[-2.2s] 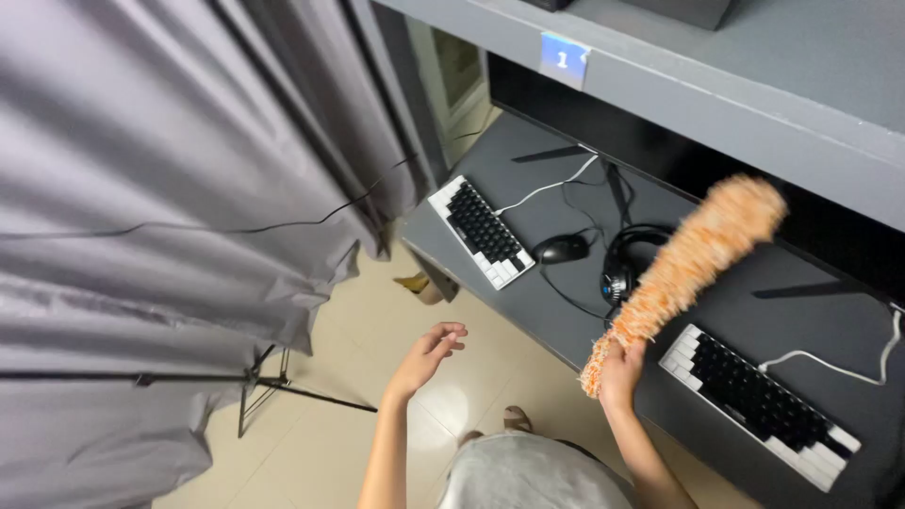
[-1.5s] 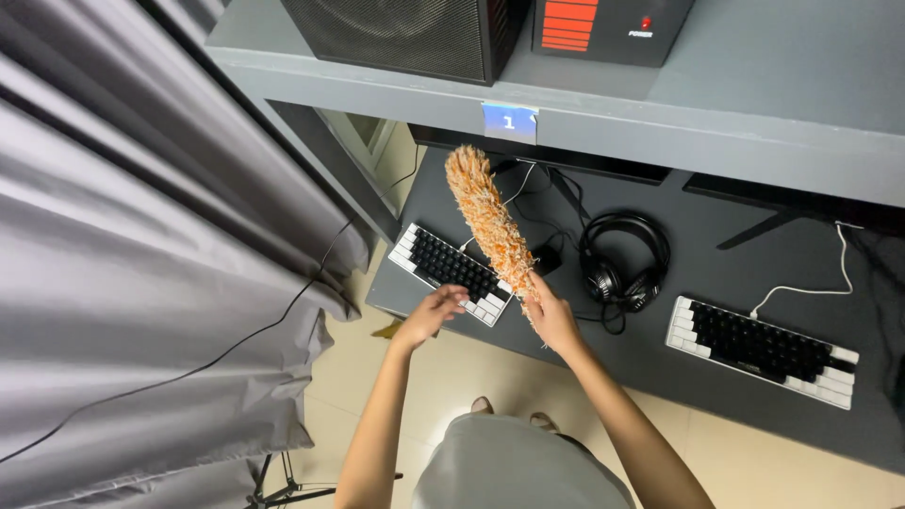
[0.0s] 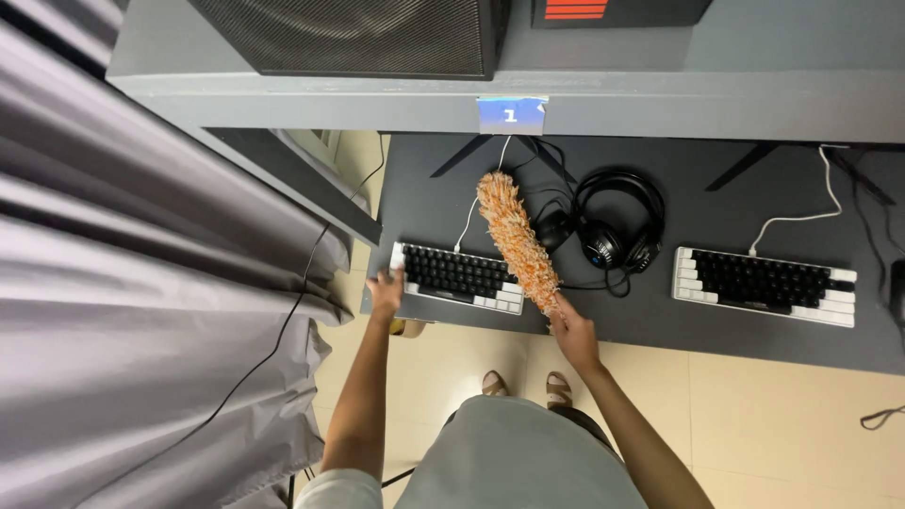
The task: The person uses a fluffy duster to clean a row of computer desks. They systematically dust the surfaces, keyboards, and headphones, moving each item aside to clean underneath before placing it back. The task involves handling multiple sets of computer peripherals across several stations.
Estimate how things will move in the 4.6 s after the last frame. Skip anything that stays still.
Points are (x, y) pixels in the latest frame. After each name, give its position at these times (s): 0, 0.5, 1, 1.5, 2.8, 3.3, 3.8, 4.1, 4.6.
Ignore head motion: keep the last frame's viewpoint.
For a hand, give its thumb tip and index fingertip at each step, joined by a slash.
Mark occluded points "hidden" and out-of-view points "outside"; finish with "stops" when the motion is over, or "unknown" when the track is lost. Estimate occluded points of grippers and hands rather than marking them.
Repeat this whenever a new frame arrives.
orange fluffy duster: (519, 245) (459, 225) (468, 187) (452, 204) (447, 168) (439, 172) (441, 161) (444, 224) (470, 250)
black and white keyboard: (458, 277) (494, 281) (494, 273) (493, 281) (502, 271) (502, 271) (502, 271) (502, 271) (506, 278)
left hand: (401, 265)/(383, 266) (437, 279)/(425, 277) (442, 287)/(428, 269) (463, 303)/(447, 276) (484, 290)/(469, 265) (476, 285)/(464, 264) (474, 279)/(463, 261) (458, 280)/(436, 262) (464, 283)/(434, 274)
right hand: (554, 310)/(559, 290) (512, 276)/(501, 259) (499, 246)/(496, 247) (501, 251)/(492, 235) (480, 206)/(473, 198) (479, 198)/(469, 185) (480, 194)/(466, 179) (512, 231)/(492, 220) (544, 268)/(524, 256)

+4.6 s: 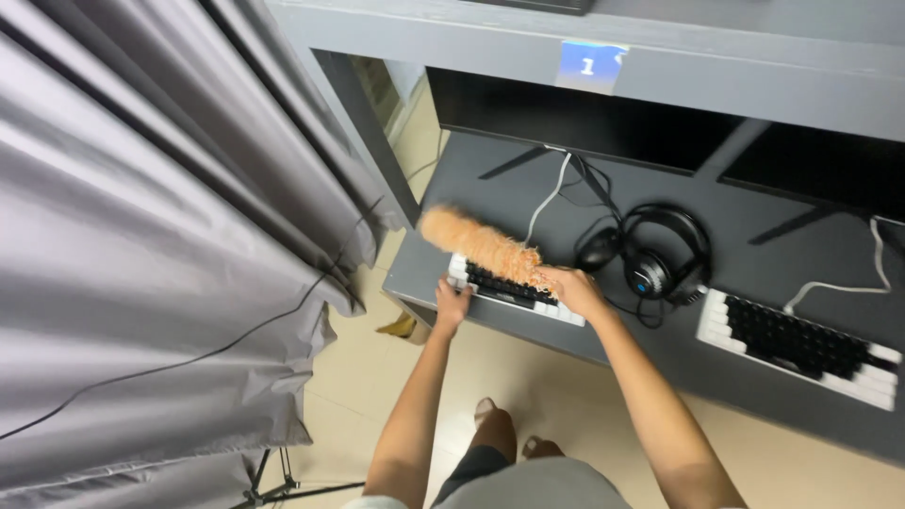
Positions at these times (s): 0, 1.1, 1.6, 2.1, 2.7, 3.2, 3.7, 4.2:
orange fluffy duster: (484, 247) (545, 284) (583, 278) (528, 272) (542, 269) (529, 216) (532, 204) (568, 212)
black and white keyboard: (515, 290) (509, 287) (489, 218) (473, 221) (463, 241) (468, 238) (469, 241) (478, 228)
left hand: (470, 286)/(444, 271) (449, 267)/(456, 273) (419, 223)/(431, 227) (410, 239)/(423, 239) (413, 273)/(421, 270) (448, 267)/(411, 275) (475, 251)/(453, 234) (500, 242)/(502, 233)
right hand: (554, 282)/(537, 264) (548, 366)/(556, 347) (558, 356)/(562, 346) (528, 342)/(530, 334) (541, 341)/(551, 319) (549, 273)/(545, 257) (557, 253)/(548, 232) (559, 270)/(556, 276)

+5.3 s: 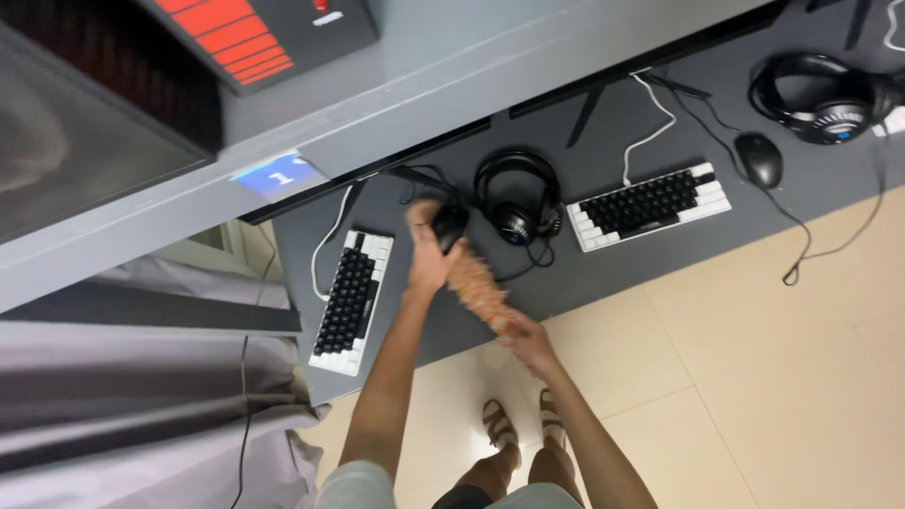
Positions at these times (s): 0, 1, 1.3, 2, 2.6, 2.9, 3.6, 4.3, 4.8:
orange fluffy duster: (470, 277) (446, 246) (466, 275) (578, 212) (593, 248) (496, 276) (474, 275) (518, 260) (461, 268)
black wired mouse: (450, 225) (403, 258) (401, 294) (398, 305) stops
black headphones: (518, 197) (518, 197) (518, 197) (518, 197) (509, 183) (414, 217) (339, 274) stops
left hand: (461, 243)/(421, 221) (418, 274)/(386, 246) (418, 308)/(385, 300) (552, 256)/(530, 203) (529, 212)/(511, 207) (439, 264)/(420, 261) (376, 285)/(346, 281) (470, 254)/(462, 240) (418, 231)/(403, 227)
right hand: (506, 325)/(500, 306) (506, 313)/(498, 292) (513, 347)/(512, 327) (594, 318)/(596, 294) (607, 329)/(609, 310) (554, 339)/(548, 320) (527, 341)/(521, 317) (563, 342)/(559, 315) (506, 319)/(499, 297)

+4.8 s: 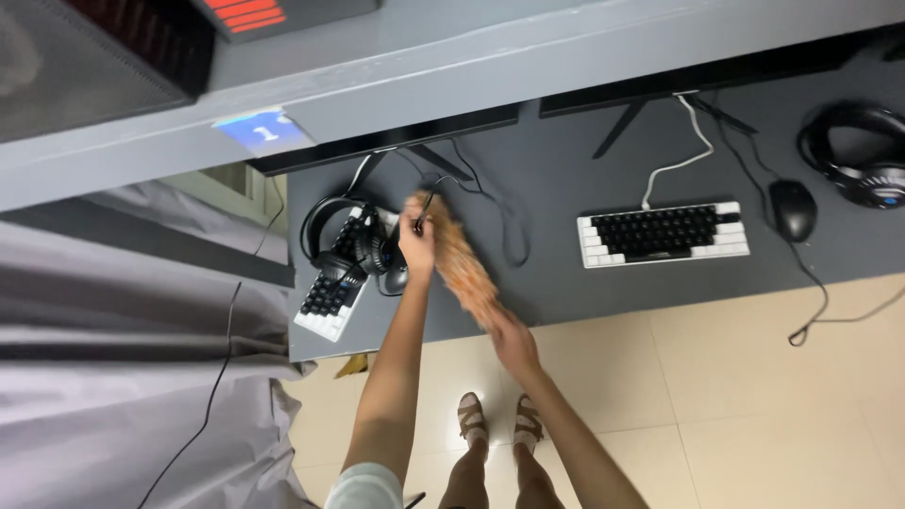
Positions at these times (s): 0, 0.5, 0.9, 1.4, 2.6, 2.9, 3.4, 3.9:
orange fluffy duster: (460, 264) (396, 205) (508, 225) (536, 253) (434, 194) (445, 189) (528, 185) (560, 270)
left hand: (426, 218)/(412, 211) (406, 233)/(403, 232) (406, 230)/(413, 236) (526, 276)/(514, 253) (439, 294)/(444, 288) (447, 270)/(452, 268) (490, 269)/(493, 259) (477, 303)/(478, 290)
right hand: (493, 323)/(491, 301) (439, 265)/(429, 249) (512, 308)/(516, 289) (549, 332)/(552, 311) (470, 231)/(464, 216) (486, 234)/(477, 219) (540, 242)/(539, 232) (553, 346)/(561, 322)

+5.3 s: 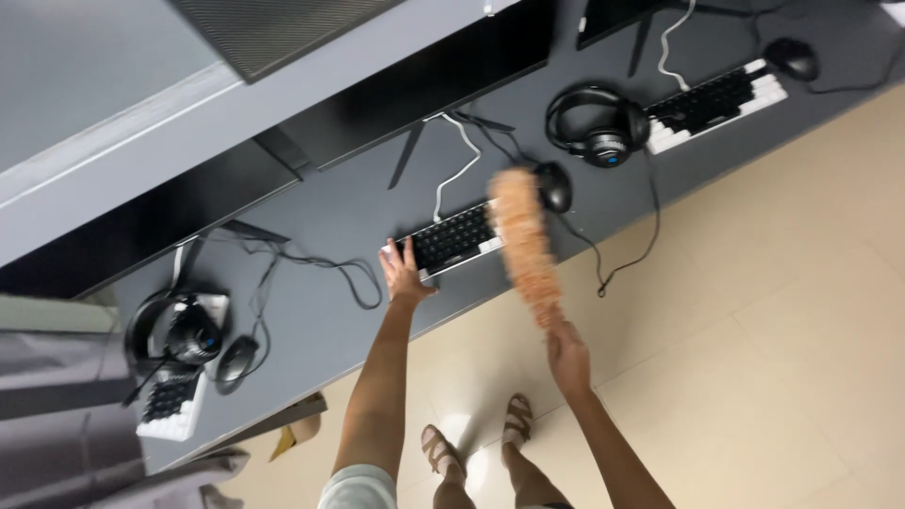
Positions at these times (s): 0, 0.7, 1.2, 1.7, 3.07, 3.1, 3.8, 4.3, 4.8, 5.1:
orange fluffy duster: (526, 247) (553, 258) (472, 256) (414, 330) (427, 163) (418, 166) (453, 174) (467, 167) (484, 200) (507, 201)
black and white keyboard: (450, 240) (474, 241) (399, 222) (344, 231) (401, 249) (402, 249) (407, 261) (405, 260) (400, 268) (392, 264)
left hand: (437, 295)/(409, 238) (456, 285)/(417, 264) (387, 270)/(419, 271) (357, 292)/(365, 281) (398, 311)/(356, 284) (398, 311)/(356, 284) (400, 314)/(357, 284) (385, 317)/(351, 272) (410, 299)/(367, 265) (461, 278)/(445, 250)
right hand: (559, 335)/(560, 307) (566, 348)/(570, 330) (518, 337)/(517, 316) (485, 351)/(466, 333) (449, 220)/(443, 215) (455, 219)/(445, 212) (489, 224)/(483, 212) (498, 216)/(494, 200) (506, 267)/(508, 251) (532, 278)/(534, 261)

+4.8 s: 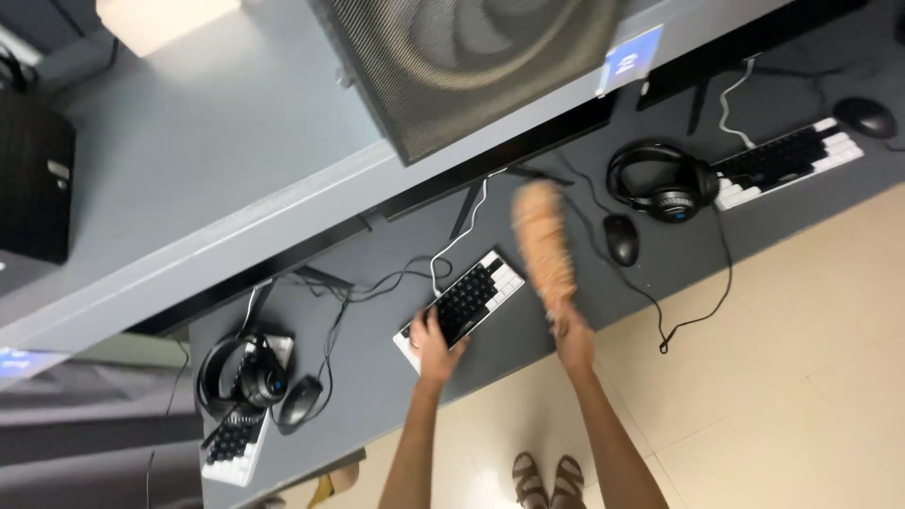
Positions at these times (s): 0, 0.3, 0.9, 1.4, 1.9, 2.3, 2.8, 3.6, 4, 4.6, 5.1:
orange fluffy duster: (544, 247) (571, 249) (658, 239) (680, 226) (643, 246) (594, 276) (647, 189) (769, 149) (645, 232) (636, 242) (604, 268)
black wired mouse: (621, 239) (621, 239) (603, 245) (606, 251) (611, 258) (523, 299) stops
black headphones: (660, 181) (660, 181) (660, 181) (660, 181) (660, 181) (660, 181) (660, 181) (633, 184) (471, 261) (462, 270) (462, 270)
left hand: (469, 342)/(429, 306) (521, 323)/(506, 295) (617, 263)/(592, 238) (627, 241)/(598, 223) (633, 251)/(610, 234) (541, 313)/(505, 298) (649, 234)/(625, 210) (650, 230)/(611, 209) (499, 290)/(464, 289) (564, 326)/(561, 318) (556, 273)/(547, 274)
right hand: (567, 313)/(568, 297) (596, 326)/(598, 309) (708, 312)/(704, 293) (756, 277)/(741, 266) (740, 282)/(722, 267) (676, 302)/(660, 289) (726, 266)/(715, 247) (818, 238)/(804, 225) (700, 280)/(687, 273) (684, 291)/(673, 279) (676, 326)/(668, 306)

